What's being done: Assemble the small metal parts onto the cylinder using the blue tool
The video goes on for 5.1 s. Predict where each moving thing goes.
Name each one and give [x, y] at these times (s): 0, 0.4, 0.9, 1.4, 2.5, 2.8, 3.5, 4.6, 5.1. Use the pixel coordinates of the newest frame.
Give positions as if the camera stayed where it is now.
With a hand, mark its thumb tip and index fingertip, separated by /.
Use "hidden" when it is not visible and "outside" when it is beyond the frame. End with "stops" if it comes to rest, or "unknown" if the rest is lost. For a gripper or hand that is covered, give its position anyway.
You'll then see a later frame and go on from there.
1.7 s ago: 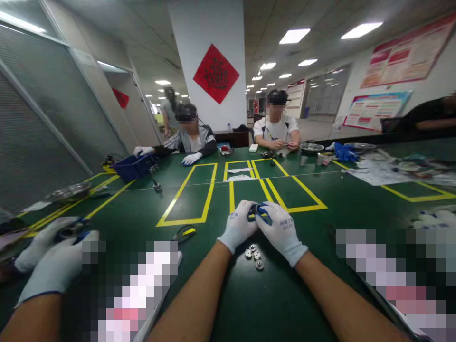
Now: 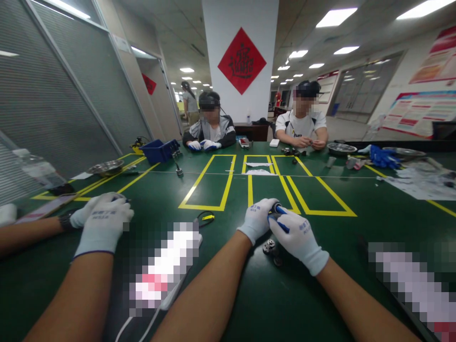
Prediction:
right hand: [271, 219]/[279, 234] [270, 220]/[280, 235] [269, 218]/[277, 232] [268, 220]/[274, 231] [268, 218]/[273, 229] [268, 219]/[273, 230] [269, 217]/[271, 226] [268, 217]/[271, 226] [262, 225]/[268, 233]

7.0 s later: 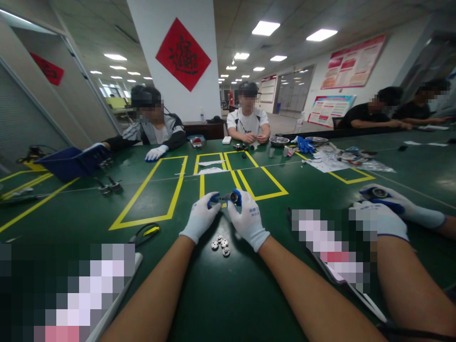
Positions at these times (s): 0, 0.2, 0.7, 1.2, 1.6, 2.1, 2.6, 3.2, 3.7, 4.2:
left hand: [219, 204]/[218, 194] [222, 206]/[222, 196] [219, 204]/[221, 204] [220, 206]/[223, 204] [219, 206]/[221, 207] [219, 207]/[223, 203] [222, 207]/[224, 199] [223, 203]/[218, 191] [214, 197]/[219, 204] [212, 197]/[214, 188]
right hand: [231, 201]/[234, 191] [230, 202]/[233, 192] [226, 205]/[228, 196] [225, 206]/[227, 195] [223, 206]/[226, 197] [224, 206]/[227, 194] [225, 206]/[228, 194] [227, 204]/[232, 194] stops

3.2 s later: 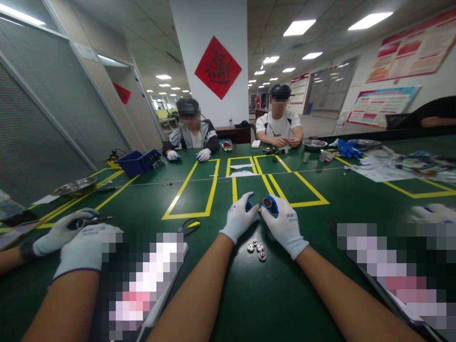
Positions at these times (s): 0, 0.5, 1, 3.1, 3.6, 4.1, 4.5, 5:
left hand: [258, 205]/[253, 193] [249, 198]/[253, 205] [248, 198]/[249, 189] unknown

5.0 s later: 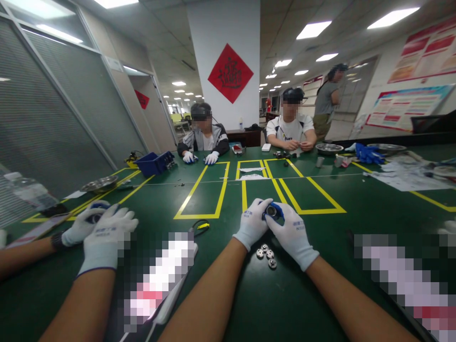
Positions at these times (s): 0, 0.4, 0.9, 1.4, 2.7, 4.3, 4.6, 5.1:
metal cylinder with shaft: [271, 211] [266, 209] [263, 208] [263, 212] [268, 210] [311, 209] stops
metal cylinder with shaft: hidden hidden hidden hidden [197, 202] hidden [220, 188] [252, 198]
right hand: [268, 215]/[271, 207] [270, 215]/[270, 207] [266, 219]/[264, 214] [263, 220]/[262, 214] [270, 215]/[269, 204] [276, 216]/[273, 215] [277, 215]/[274, 213] [271, 221]/[270, 218]

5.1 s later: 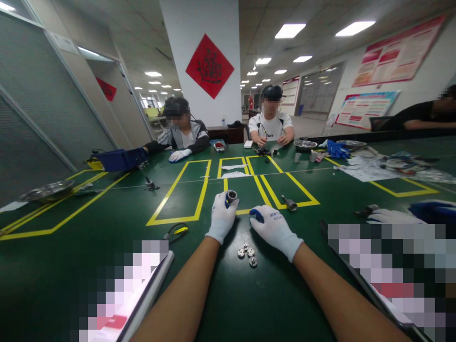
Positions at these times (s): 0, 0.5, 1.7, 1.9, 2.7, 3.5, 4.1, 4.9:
metal cylinder with shaft: [231, 198] [230, 196] [230, 198] [231, 196] [235, 197] [236, 199] [236, 199] [241, 203]
left hand: [236, 199]/[232, 194] [236, 199]/[232, 192] [238, 200]/[234, 193] [238, 200]/[235, 192] [240, 200]/[236, 193] [241, 201]/[237, 193] [240, 201]/[237, 194] [243, 207]/[246, 196]
right hand: [252, 219]/[251, 216] [244, 241]/[246, 242] [249, 209]/[249, 205] [246, 210]/[247, 210] [254, 210]/[253, 210] [257, 208]/[258, 209] [255, 205]/[254, 203] [248, 208]/[246, 201]

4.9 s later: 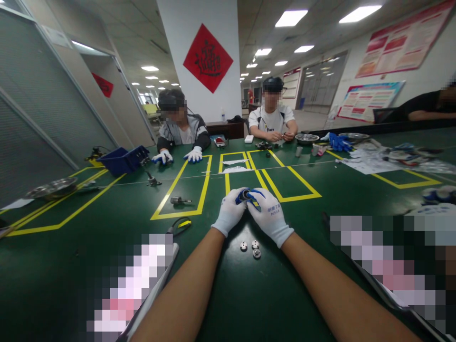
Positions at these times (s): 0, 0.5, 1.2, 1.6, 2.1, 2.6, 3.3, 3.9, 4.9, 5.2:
metal cylinder with shaft: [244, 196] [244, 195] [243, 195] [244, 195] [245, 195] [246, 196] [249, 199] stops
left hand: [246, 200]/[248, 190] [244, 200]/[248, 190] [245, 200]/[248, 189] [245, 199]/[249, 189] [245, 200]/[249, 190] [246, 201]/[250, 190] [248, 202]/[248, 198] [250, 202]/[248, 196] [250, 202]/[248, 200] [250, 202]/[248, 201]
right hand: [250, 201]/[248, 194] [249, 202]/[246, 195] [249, 202]/[246, 195] [248, 203]/[245, 195] [248, 203]/[247, 196] [249, 203]/[247, 196] [253, 199]/[253, 195] [255, 197]/[256, 194] stops

